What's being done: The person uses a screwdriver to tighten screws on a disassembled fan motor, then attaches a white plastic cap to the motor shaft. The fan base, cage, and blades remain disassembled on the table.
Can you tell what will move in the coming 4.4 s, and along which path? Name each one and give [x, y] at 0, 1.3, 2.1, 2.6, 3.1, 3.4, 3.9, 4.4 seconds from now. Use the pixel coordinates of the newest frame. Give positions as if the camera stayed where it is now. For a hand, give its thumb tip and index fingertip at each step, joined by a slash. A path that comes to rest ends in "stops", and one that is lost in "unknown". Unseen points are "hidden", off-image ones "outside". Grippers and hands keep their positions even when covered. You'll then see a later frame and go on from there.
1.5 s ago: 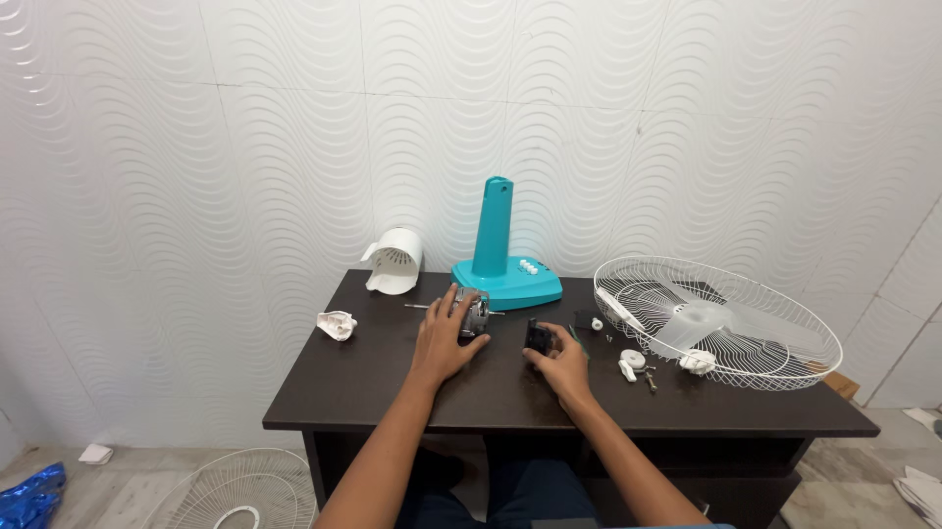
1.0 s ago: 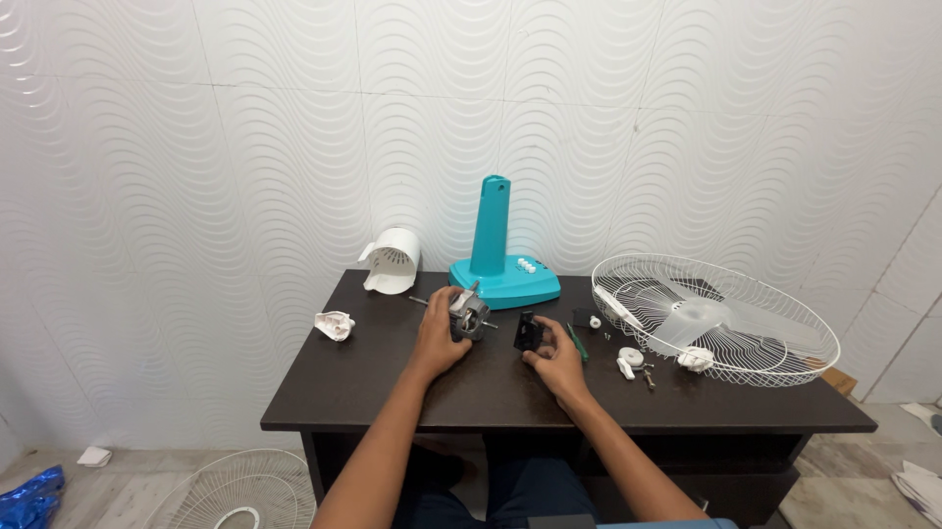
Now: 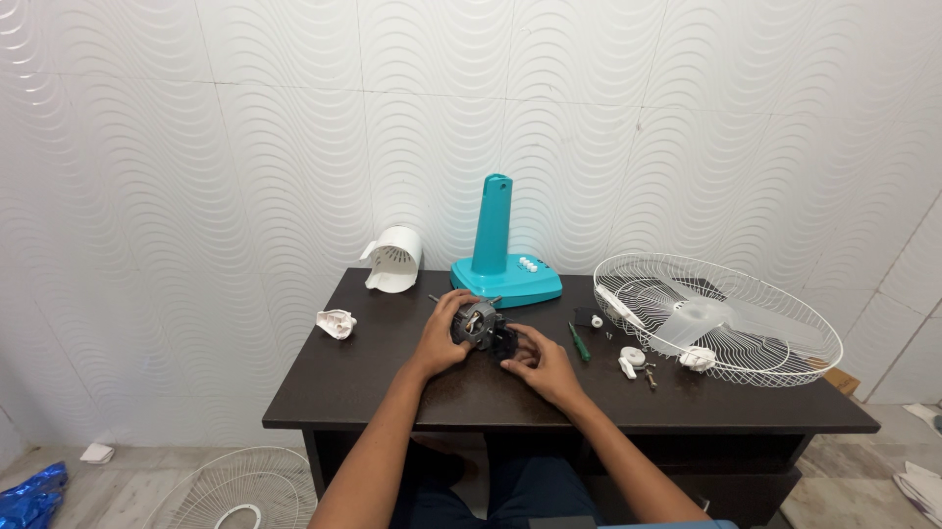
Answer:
black plastic gearbox housing: [505, 341] [505, 343] [478, 331] stops
left hand: [472, 343]/[478, 300] [490, 344]/[473, 302] [466, 337]/[460, 295] stops
right hand: [503, 365]/[508, 326] [496, 364]/[504, 322] [481, 354]/[502, 311] [471, 352]/[490, 334] [475, 346]/[482, 318] stops

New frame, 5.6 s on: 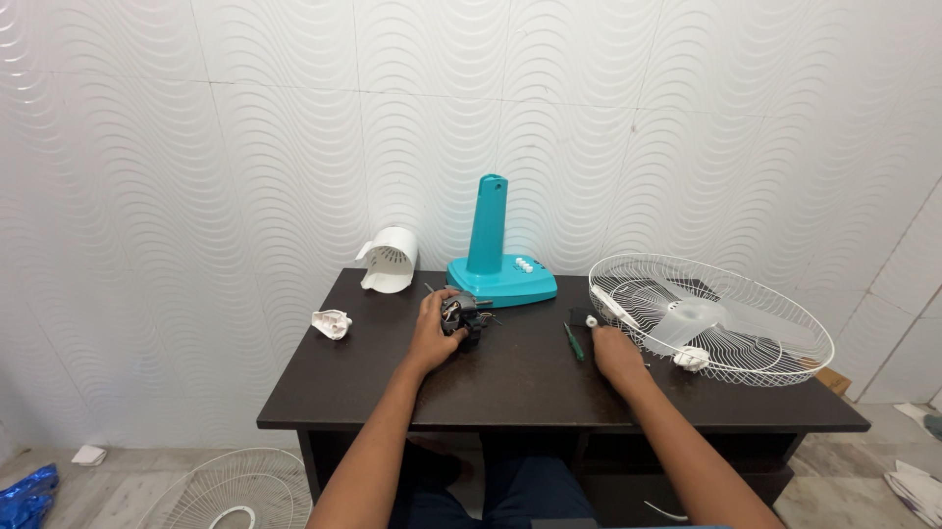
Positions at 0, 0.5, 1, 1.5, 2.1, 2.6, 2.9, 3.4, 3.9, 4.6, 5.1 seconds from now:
right hand: [603, 340]/[602, 343] [594, 334]/[594, 336] [596, 358]/[585, 350] [535, 342]/[530, 332] [482, 317]/[485, 306] [480, 318]/[483, 309] [479, 319]/[480, 318] [479, 318]/[481, 320] [482, 316]/[484, 317] [477, 314]/[480, 319] [503, 310]/[516, 320]

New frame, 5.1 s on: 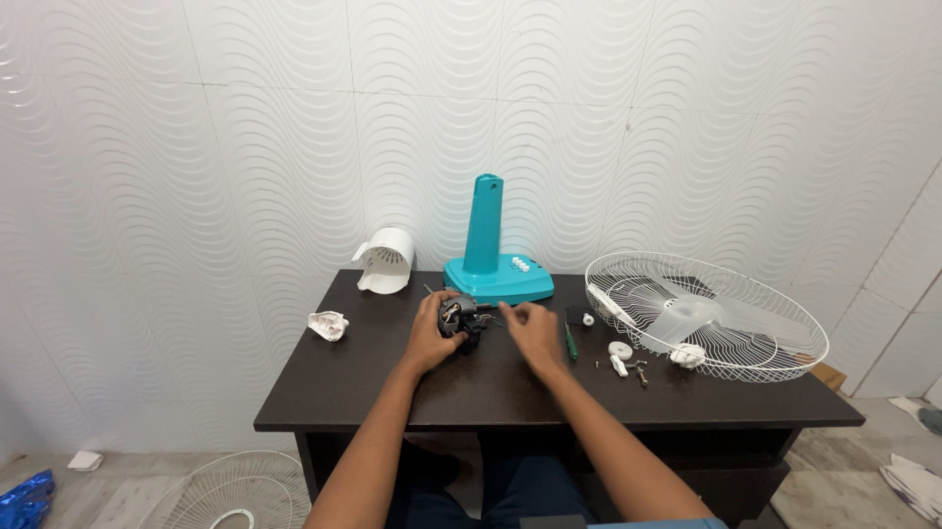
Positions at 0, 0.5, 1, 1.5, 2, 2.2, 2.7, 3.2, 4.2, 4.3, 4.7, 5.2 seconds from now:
green-handled screwdriver: [571, 344] [538, 328] [501, 311] [501, 319] stops
right hand: [502, 310]/[515, 320] [555, 336]/[561, 319] [508, 320]/[501, 306] [507, 328]/[507, 320] [506, 327]/[507, 319] [505, 327]/[505, 319] [512, 327]/[511, 318] [504, 323]/[512, 320] [508, 330]/[514, 323] [507, 328]/[514, 323] [505, 327]/[513, 317] [505, 322]/[516, 327]

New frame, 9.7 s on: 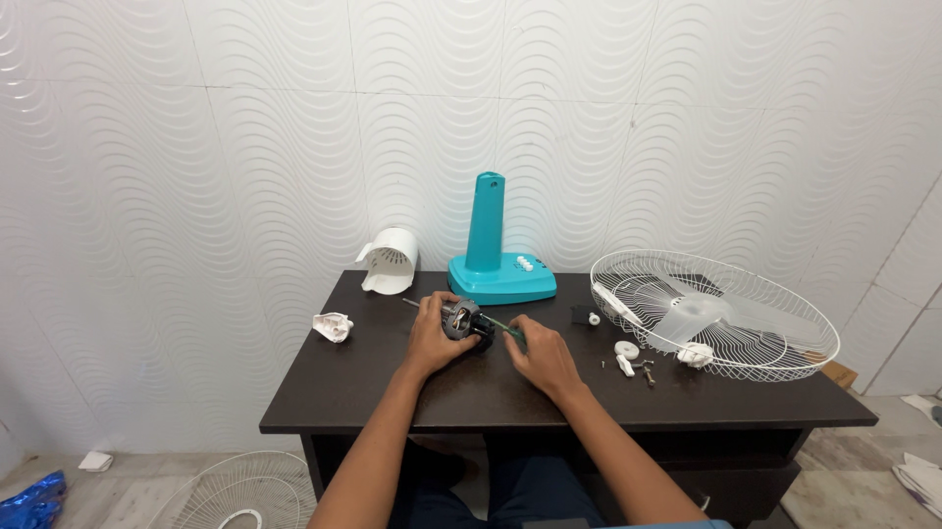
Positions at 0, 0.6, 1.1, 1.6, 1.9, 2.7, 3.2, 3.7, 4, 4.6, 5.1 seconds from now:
green-handled screwdriver: [509, 329] [512, 328] [509, 330] [503, 330] [495, 332] [517, 335] [595, 339] [573, 333] [537, 311] [506, 306] [505, 302]
small metal screw: [602, 363] [602, 363] [602, 363] [602, 363] [602, 363] [602, 363] [565, 349] [529, 336] [509, 328] [485, 321] [484, 321]
right hand: [506, 334]/[513, 330] [508, 333]/[515, 323] [508, 335]/[513, 327] [500, 332]/[504, 331] [489, 330]/[495, 332] [524, 347]/[532, 345] [607, 360]/[612, 347] [577, 354]/[578, 348] [521, 332]/[517, 332] [491, 323]/[493, 315] [488, 325]/[489, 317]

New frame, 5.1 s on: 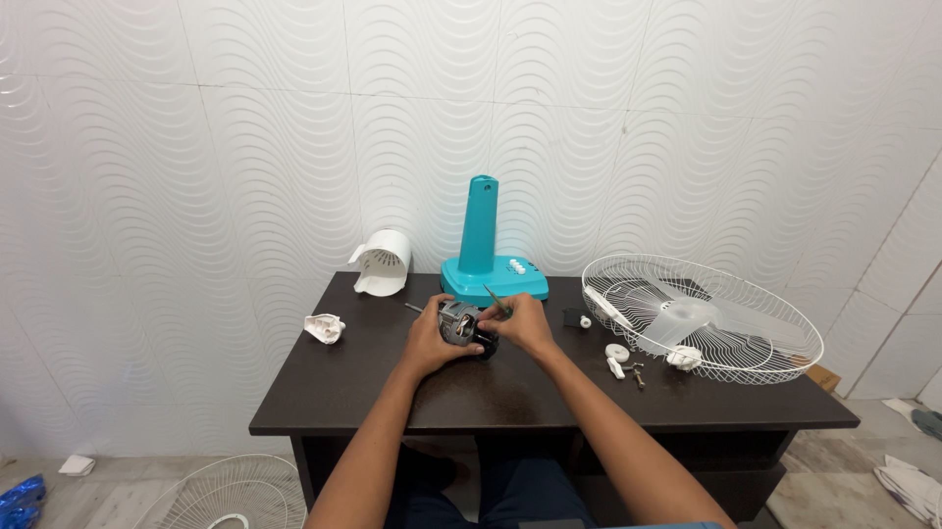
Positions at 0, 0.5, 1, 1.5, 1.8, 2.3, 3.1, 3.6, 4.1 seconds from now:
green-handled screwdriver: [499, 304] [507, 306] [502, 309] [500, 311] [511, 321] [514, 332] [511, 333] stops
right hand: [482, 327]/[483, 319] [487, 325]/[491, 326] [481, 324]/[488, 328] [481, 324]/[490, 326] [501, 323]/[515, 318] [508, 337]/[512, 330] stops

